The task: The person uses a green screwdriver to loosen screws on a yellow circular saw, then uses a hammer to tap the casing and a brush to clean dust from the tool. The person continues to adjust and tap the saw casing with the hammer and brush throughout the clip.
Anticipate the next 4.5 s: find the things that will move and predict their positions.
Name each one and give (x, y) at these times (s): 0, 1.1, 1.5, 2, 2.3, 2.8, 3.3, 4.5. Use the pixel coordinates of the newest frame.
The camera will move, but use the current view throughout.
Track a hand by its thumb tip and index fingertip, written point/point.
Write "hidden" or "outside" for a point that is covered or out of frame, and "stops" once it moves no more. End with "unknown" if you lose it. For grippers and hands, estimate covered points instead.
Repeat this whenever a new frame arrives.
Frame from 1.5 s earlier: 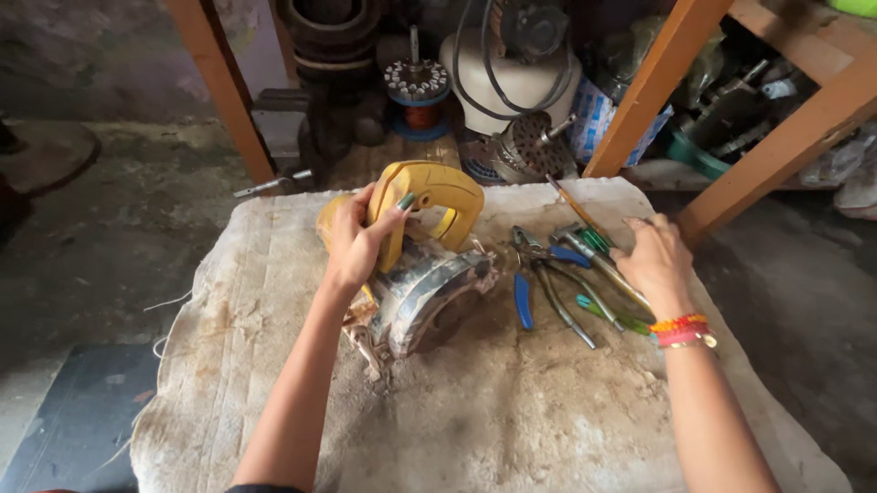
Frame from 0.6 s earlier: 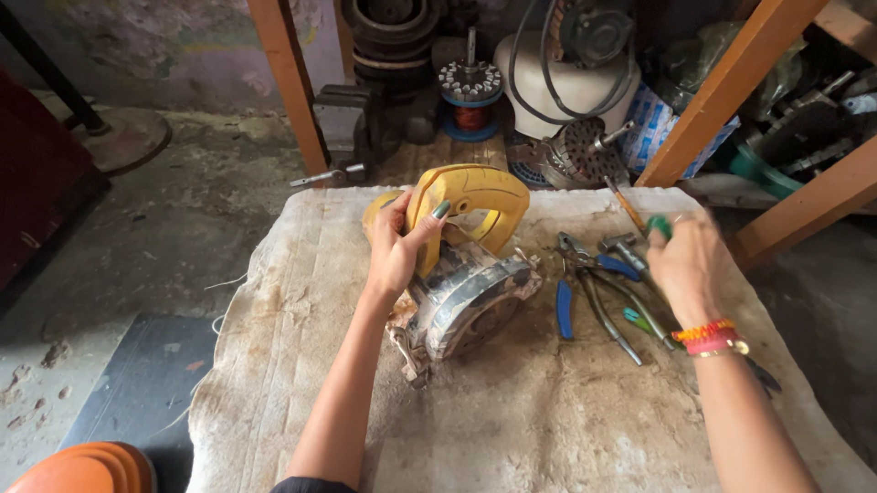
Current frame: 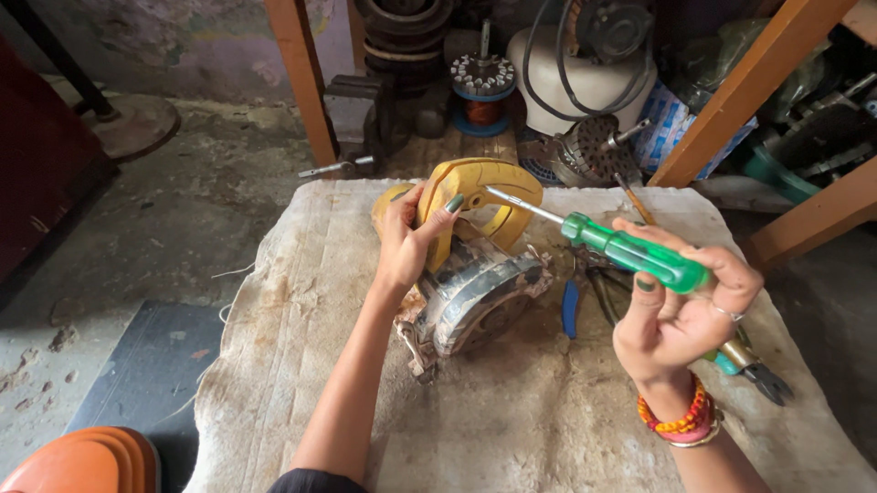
green screwdriver: (598, 237) (574, 256) (575, 255) (563, 270) (560, 270) (573, 260) (603, 262) (669, 309)
left hand: (455, 209)/(454, 195) (455, 208)/(454, 197) (450, 208)/(451, 192) (453, 206)/(453, 188) (434, 183)/(447, 183) (440, 171)/(454, 174) (430, 177)/(442, 170) (414, 182)/(431, 185)
right hand: (644, 275)/(696, 261) (586, 286)/(585, 239) (587, 278)/(581, 253) (562, 290)/(563, 273) (568, 275)/(569, 258) (582, 263)/(573, 242) (613, 288)/(602, 285) (677, 345)/(663, 315)

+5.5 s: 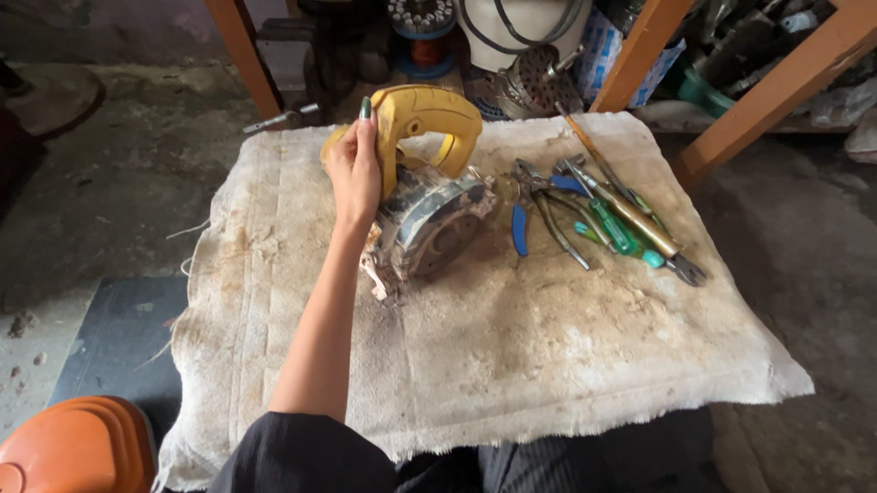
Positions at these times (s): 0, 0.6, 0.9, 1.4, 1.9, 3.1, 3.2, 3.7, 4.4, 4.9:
green screwdriver: (603, 212) (594, 202) (549, 152) (505, 190) (502, 183) (495, 175) (492, 177) (494, 171) (493, 162) (496, 158)
right hand: (685, 442)/(681, 436) (592, 224)/(606, 193) (559, 181)/(562, 152) (518, 199)/(518, 173) (516, 198)/(517, 173) (493, 184)/(496, 163) (497, 171)/(496, 154) (497, 172)/(506, 170) (498, 180)/(508, 163) (514, 174)/(518, 156)

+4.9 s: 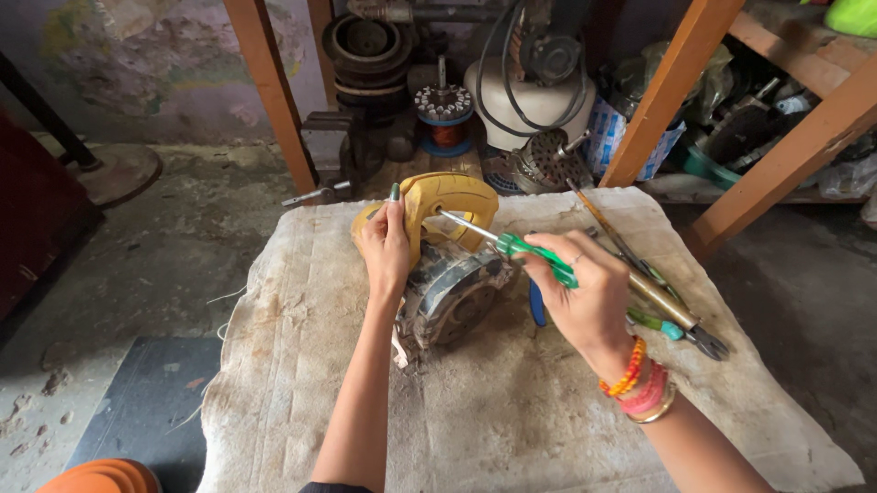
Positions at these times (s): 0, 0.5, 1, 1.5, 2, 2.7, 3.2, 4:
left hand: (395, 201)/(409, 215) (396, 200)/(412, 215) (395, 200)/(411, 218) (394, 201)/(410, 218) (394, 201)/(411, 221) (394, 201)/(411, 212) (395, 200)/(416, 211) (432, 230)/(412, 204)
right hand: (529, 256)/(532, 239) (530, 259)/(532, 233) (532, 254)/(533, 223) (531, 253)/(532, 230) (526, 257)/(525, 236) (529, 240)/(532, 246) (524, 246)/(526, 236) (546, 238)/(550, 196)

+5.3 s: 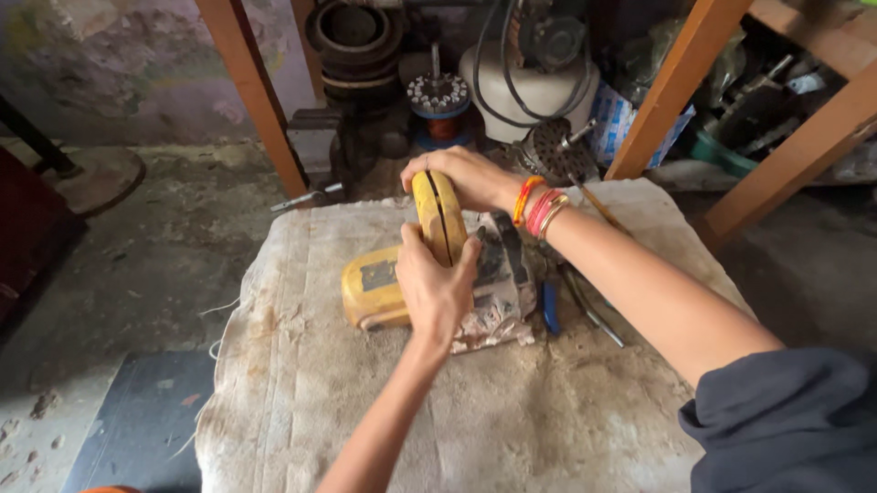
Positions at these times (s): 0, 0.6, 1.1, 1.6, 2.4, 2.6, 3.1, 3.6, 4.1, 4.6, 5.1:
blue-handled pliers: (550, 285) (559, 269) (573, 272) (557, 270) stops
wooden-handled hammer: (672, 300) (672, 300) (672, 300) (672, 300) (672, 300) (672, 300) (641, 276) (667, 240) (565, 308) (584, 305) (582, 311)
left hand: (472, 243)/(431, 235) (328, 254)/(363, 246) (335, 270)/(360, 260) (335, 268)/(361, 259) (334, 268)/(358, 259) (335, 268)/(358, 259) (338, 269)/(358, 258) (342, 269)/(357, 255) (346, 268)/(357, 256) stops
right hand: (424, 203)/(404, 184) (587, 284)/(582, 248) (589, 274)/(590, 254) (577, 274)/(574, 248) (634, 259)/(646, 210) (641, 266)/(644, 245) (621, 279)/(648, 273) (643, 243)/(664, 233) (571, 292)/(575, 287) (587, 293)/(586, 291) (591, 294)/(590, 289)

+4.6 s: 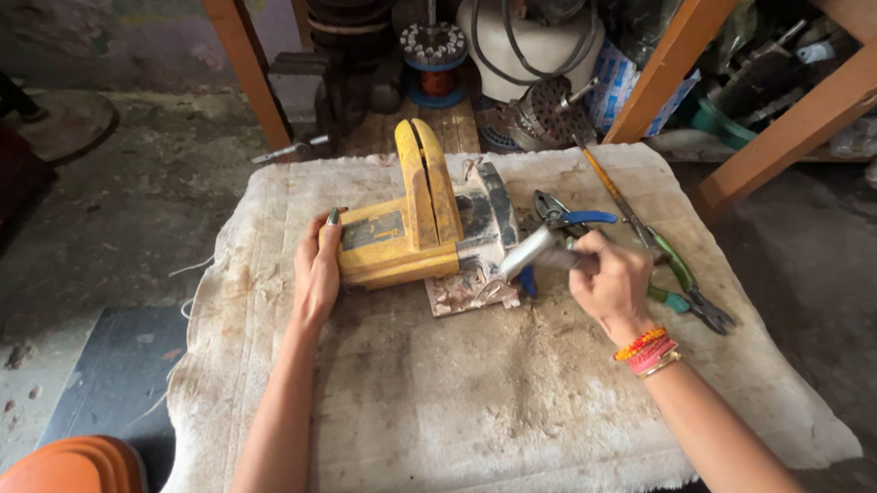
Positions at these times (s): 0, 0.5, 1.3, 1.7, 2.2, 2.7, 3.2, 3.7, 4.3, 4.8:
wooden-handled hammer: (580, 260) (575, 266) (572, 274) (581, 264) (571, 274) (568, 277) (584, 264) (571, 273) (573, 269) (566, 273)

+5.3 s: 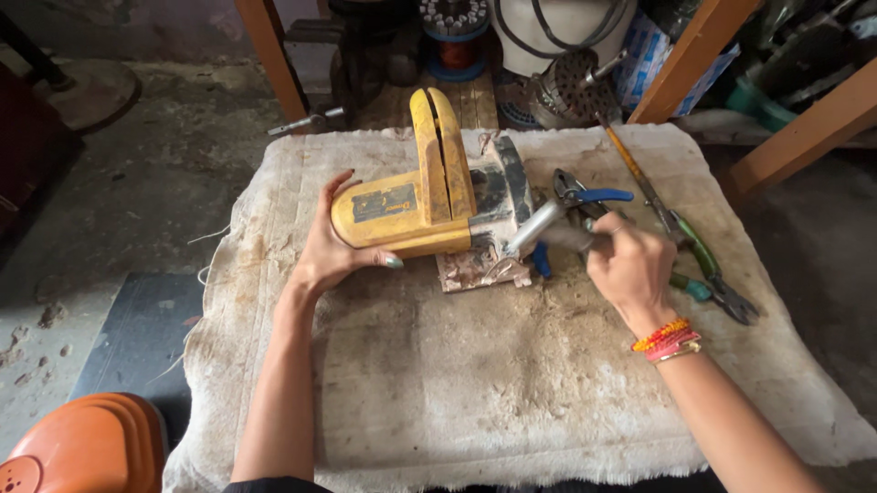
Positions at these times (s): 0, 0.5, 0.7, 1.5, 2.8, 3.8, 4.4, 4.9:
wooden-handled hammer: (592, 241) (582, 66) (525, 112) (568, 62) (564, 220) (572, 265) (565, 231) (567, 261)
right hand: (599, 236)/(599, 229) (580, 107)/(573, 83) (538, 135)/(515, 76) (567, 88)/(561, 31) (573, 216)/(538, 205) (590, 245)/(557, 248) (591, 222)/(549, 206) (588, 240)/(558, 228)

